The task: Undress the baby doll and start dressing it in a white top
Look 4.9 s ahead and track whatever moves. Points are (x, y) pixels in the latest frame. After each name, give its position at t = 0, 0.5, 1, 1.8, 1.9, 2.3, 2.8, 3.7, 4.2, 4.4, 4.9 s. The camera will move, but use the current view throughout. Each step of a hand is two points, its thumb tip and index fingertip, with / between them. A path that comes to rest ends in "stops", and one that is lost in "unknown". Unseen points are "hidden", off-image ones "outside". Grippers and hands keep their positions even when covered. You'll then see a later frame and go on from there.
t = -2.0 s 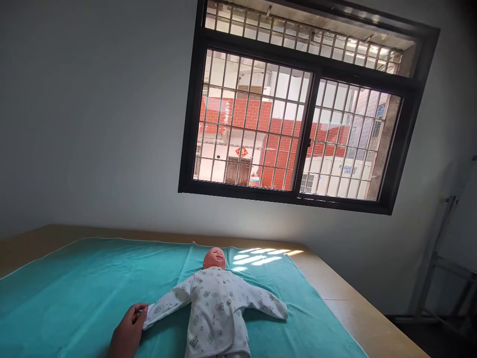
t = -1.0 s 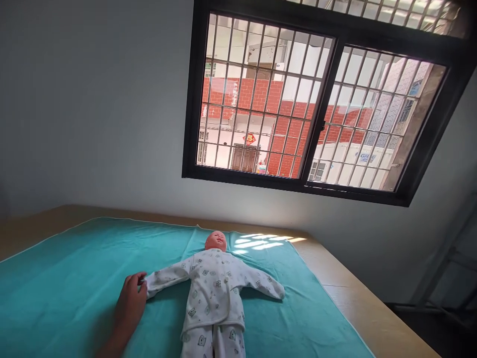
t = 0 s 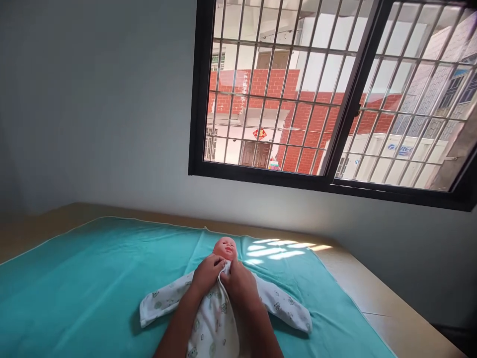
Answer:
white patterned baby top: (218, 307) (220, 312) (223, 313) stops
left hand: (224, 261)/(227, 266) (222, 261)/(223, 266) (224, 259)/(224, 263) (222, 256)/(225, 262) (222, 254)/(223, 259) (228, 259)/(228, 262) (227, 259)/(226, 260) (226, 263)/(224, 256) (228, 263)/(223, 254) (230, 263)/(223, 256) (229, 265)/(227, 256)
right hand: (227, 272)/(229, 269) (228, 268)/(230, 273) (233, 262)/(233, 269) (248, 252)/(248, 265) (247, 253)/(248, 265) (228, 260)/(228, 262) (227, 261)/(228, 262) (225, 271)/(225, 262) (225, 263)/(229, 261) (228, 260)/(230, 261) (229, 264)/(229, 263)

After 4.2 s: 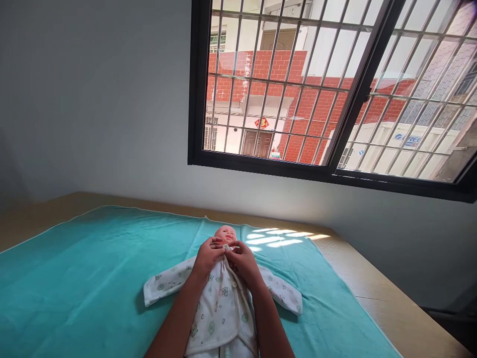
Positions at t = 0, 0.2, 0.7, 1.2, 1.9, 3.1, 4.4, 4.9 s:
left hand: (228, 250)/(222, 242) (229, 250)/(222, 244) (229, 252)/(227, 244) (228, 251)/(227, 248) (223, 253)/(224, 254) (230, 266)/(231, 271) (234, 262)/(231, 264) (232, 261)/(229, 262)
right hand: (225, 250)/(229, 248) (227, 248)/(230, 248) (228, 251)/(228, 250) (230, 252)/(229, 251) (231, 262)/(239, 267) (235, 263)/(237, 270) (231, 260)/(234, 265) (231, 259)/(234, 265)

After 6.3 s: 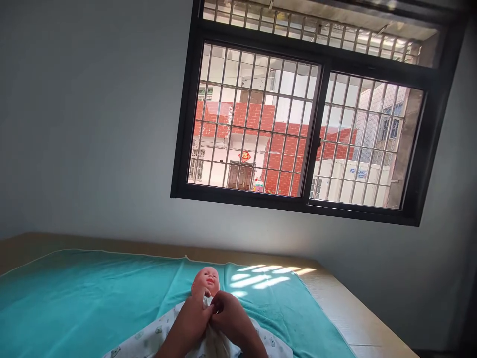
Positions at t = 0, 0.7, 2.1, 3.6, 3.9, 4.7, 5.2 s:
white patterned baby top: (210, 341) (207, 345) (199, 357) outside (194, 355) outside outside
right hand: (214, 317)/(212, 315) (210, 323)/(210, 313) (209, 320)/(210, 323) (206, 318)/(205, 321) (205, 313)/(206, 317) unknown

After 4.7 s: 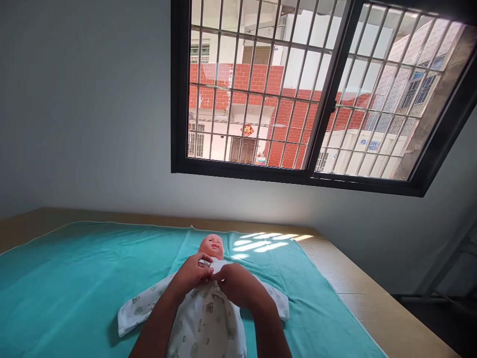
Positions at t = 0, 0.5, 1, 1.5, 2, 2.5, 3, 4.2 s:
white patterned baby top: (208, 306) (209, 307) (209, 308) (211, 298) (222, 290) (218, 289) (215, 293) (208, 312)

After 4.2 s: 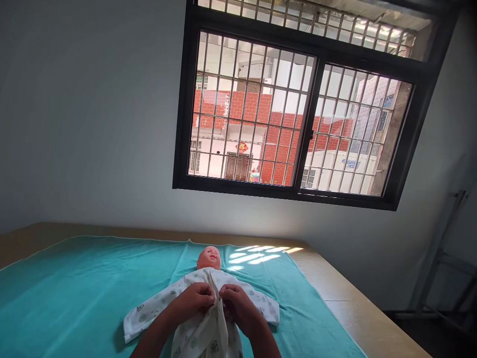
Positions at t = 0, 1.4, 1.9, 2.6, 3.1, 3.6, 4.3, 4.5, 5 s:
left hand: (217, 302)/(213, 304) (218, 298)/(213, 314) (214, 297)/(213, 306) (210, 293)/(212, 306) (210, 294)/(212, 303) (211, 314)/(207, 310) outside/(197, 346) outside outside/(181, 356)
right hand: (220, 293)/(221, 300) (211, 309)/(216, 298) (208, 313)/(214, 300) (213, 303)/(215, 296) (213, 305)/(215, 295) (209, 300)/(214, 298) outside outside outside

